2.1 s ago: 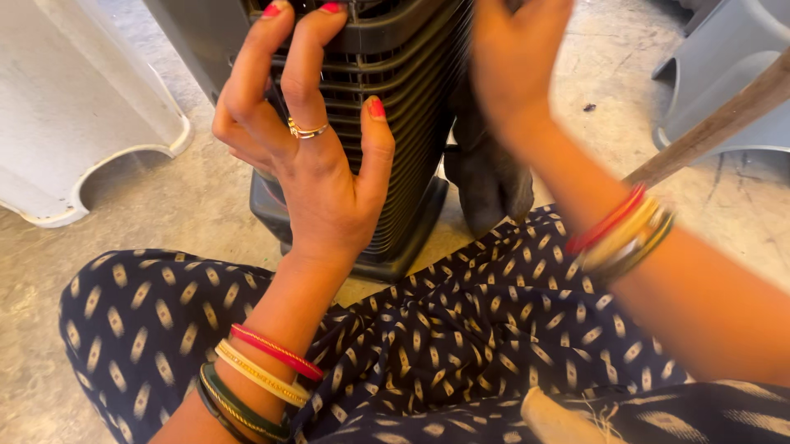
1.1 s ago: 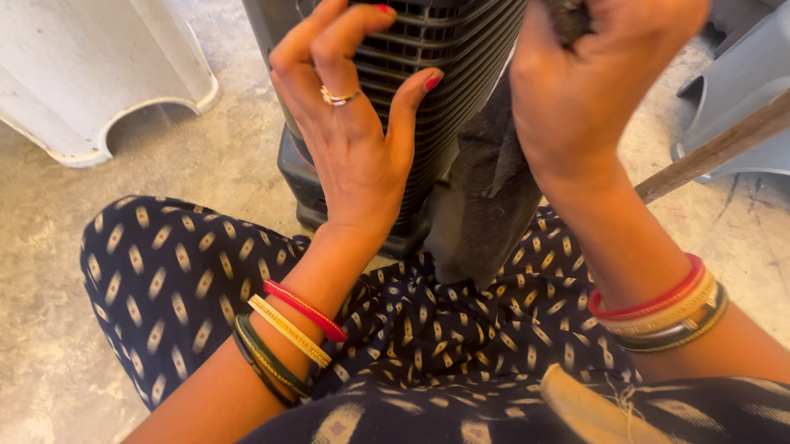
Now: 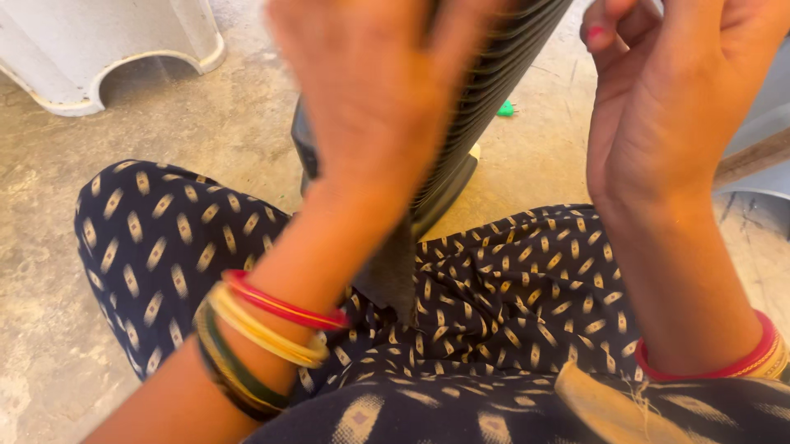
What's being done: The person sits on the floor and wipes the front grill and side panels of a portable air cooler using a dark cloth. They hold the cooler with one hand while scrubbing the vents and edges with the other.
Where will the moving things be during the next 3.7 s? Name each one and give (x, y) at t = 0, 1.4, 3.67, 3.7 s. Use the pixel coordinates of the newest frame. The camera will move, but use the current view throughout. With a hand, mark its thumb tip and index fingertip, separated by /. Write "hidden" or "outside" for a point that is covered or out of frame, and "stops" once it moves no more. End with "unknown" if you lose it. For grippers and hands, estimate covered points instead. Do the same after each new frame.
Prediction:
right hand: outside/(673, 10) (585, 16)/(549, 33) (571, 26)/(539, 58) (570, 26)/(539, 58)

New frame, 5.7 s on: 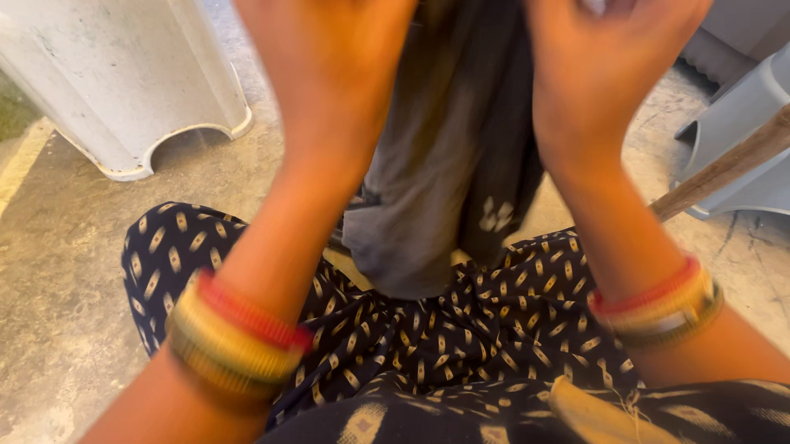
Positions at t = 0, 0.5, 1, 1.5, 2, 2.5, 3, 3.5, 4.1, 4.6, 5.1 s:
dark grey cloth: (444, 148) (426, 195) (422, 178) (404, 180) (406, 157) (462, 150) (495, 131) (510, 151) (507, 92) (545, 12) (576, 110)
left hand: outside (414, 100)/(409, 89) unknown
right hand: (503, 25)/outside (463, 98)/(467, 93) (460, 50)/(488, 53) (421, 81)/(445, 71) (415, 76)/(439, 53) (467, 131)/(506, 59) (531, 147)/(516, 110) outside (533, 29)/(526, 1) (547, 32)/outside outside

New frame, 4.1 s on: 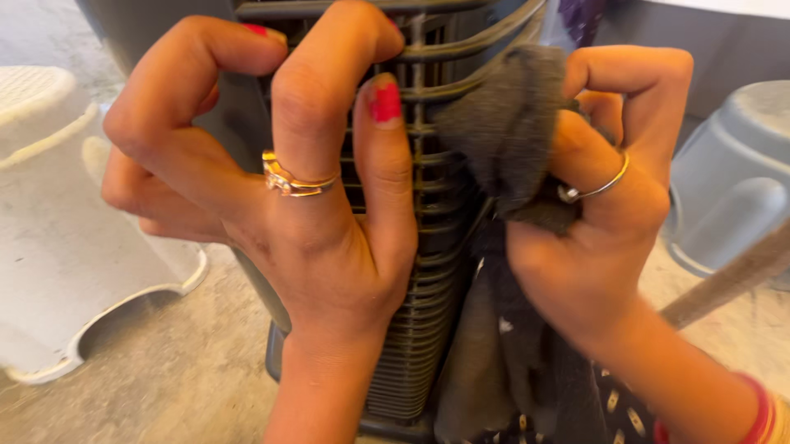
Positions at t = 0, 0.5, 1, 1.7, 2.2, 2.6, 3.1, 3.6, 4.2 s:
dark grey cloth: (518, 247) (529, 135) (583, 219) (561, 180) (540, 270) (493, 278) (470, 287) (474, 257) (502, 223)
left hand: (367, 108)/(375, 60) (380, 140)/(369, 97) (376, 151)/(370, 91) (391, 146)/(386, 76) (414, 214)/(375, 119) (378, 281)/(320, 183) (391, 303)/(292, 197) (432, 286)/(377, 207) (380, 163)/(343, 105)
right hand: (527, 163)/(517, 141) (535, 154)/(534, 107) (604, 94)/(628, 56) (565, 112)/(572, 45) (591, 158)/(578, 107) (527, 188)/(545, 174) (490, 174)/(525, 161) (459, 207)/(536, 184) (517, 182)/(552, 137)

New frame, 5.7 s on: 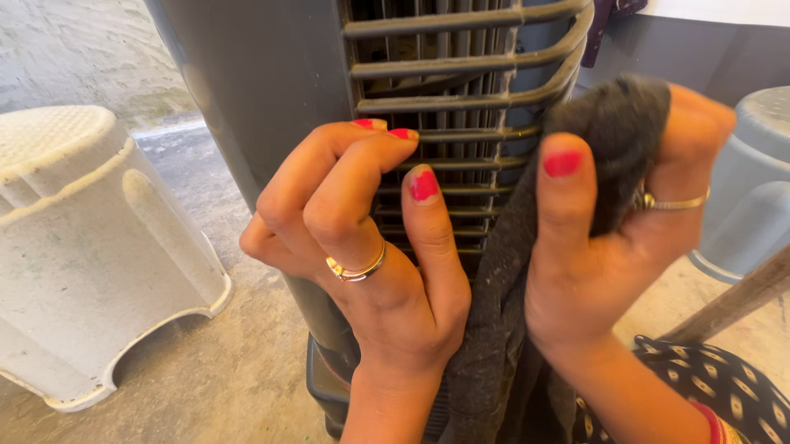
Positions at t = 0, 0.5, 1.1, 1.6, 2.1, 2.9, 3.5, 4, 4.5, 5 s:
dark grey cloth: (518, 253) (525, 276) (576, 202) (570, 136) (596, 220) (585, 217) (673, 214) (556, 205) (514, 196) (541, 140)
left hand: (415, 166)/(393, 137) (407, 193)/(392, 168) (519, 129)/(498, 72) (543, 160)/(477, 114) (557, 164)/(514, 125) (544, 176)/(513, 131) (436, 125)/(339, 73) (406, 145)/(358, 79) (418, 123)/(374, 66) (419, 124)/(372, 59)
right hand: (585, 132)/(654, 88) (566, 218)/(681, 160) (587, 95)/(602, 59) (560, 166)/(571, 133) (650, 89)/(666, 51) (656, 60)/(672, 34) (770, 38)/(724, 52) (632, 120)/(645, 108) (605, 92)/(652, 79) (568, 74)/(640, 54)

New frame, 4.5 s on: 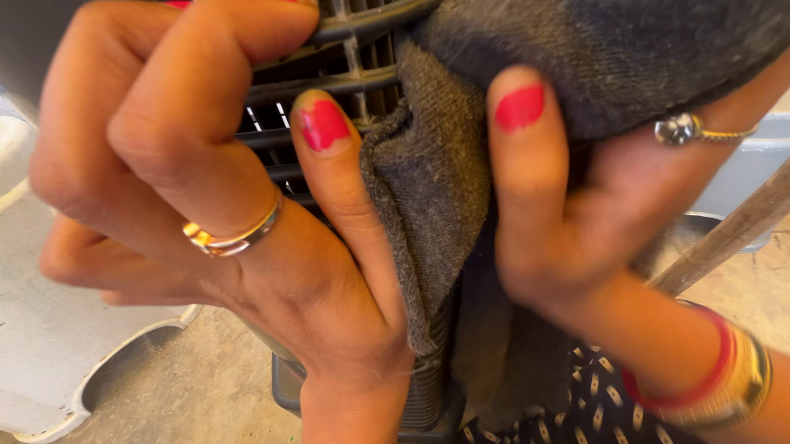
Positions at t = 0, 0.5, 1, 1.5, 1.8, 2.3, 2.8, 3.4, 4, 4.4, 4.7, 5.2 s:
dark grey cloth: (481, 173) (509, 106) (559, 203) (598, 159) (581, 184) (578, 196) (576, 175) (608, 177) (523, 202) (535, 254) (566, 166) (527, 211)
left hand: (331, 95)/(259, 19) (331, 97)/(256, 9) (342, 85)/outside (347, 96)/outside (349, 113)/(315, 32) (332, 118)/outside (324, 121)/(280, 11) (346, 135)/(345, 20) (322, 197)/(264, 107) (337, 155)/(320, 86) (313, 112)/(310, 22) (328, 134)/(284, 80)
right hand: (573, 44)/(625, 24) (533, 29)/outside (543, 37)/outside (539, 49)/(677, 27) (536, 7)/outside outside (520, 96)/(759, 41) (592, 58)/outside (553, 129)/(709, 38) (560, 82)/outside (480, 92)/(561, 22) (531, 174)/(623, 63)

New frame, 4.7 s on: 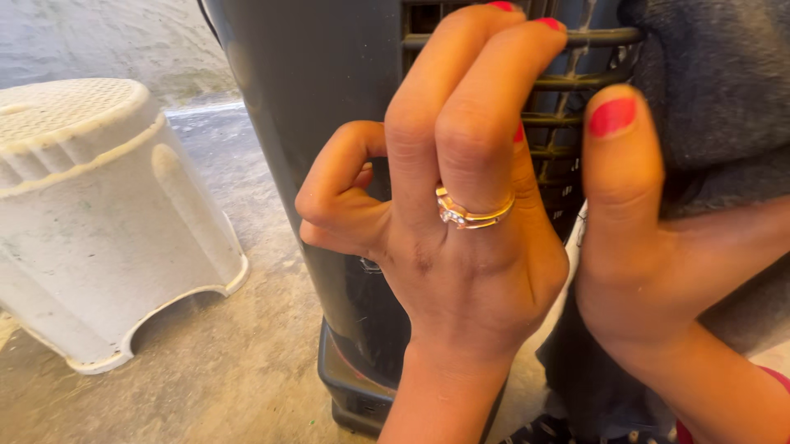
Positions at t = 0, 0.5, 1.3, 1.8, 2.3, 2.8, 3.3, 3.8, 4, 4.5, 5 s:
dark grey cloth: (685, 185) (638, 218) (726, 132) (717, 209) (712, 196) (652, 225) (709, 226) (700, 179) (639, 165) (654, 143) (639, 212)
left hand: (509, 88)/(531, 18) (519, 107)/(505, 58) (536, 105)/(509, 64) (552, 126)/(530, 92) (544, 134)/(524, 96) (533, 124)/(507, 86) (537, 129)/(510, 90) (529, 38)/outside (555, 35)/outside (549, 29)/outside (571, 42)/outside
right hand: (621, 104)/(707, 55) (646, 187)/(776, 96) (665, 82)/outside (670, 68)/outside (679, 56)/outside (677, 56)/outside outside/(782, 118) (725, 73)/(787, 21) (665, 88)/(692, 33) (723, 61)/(726, 19) (709, 8)/outside

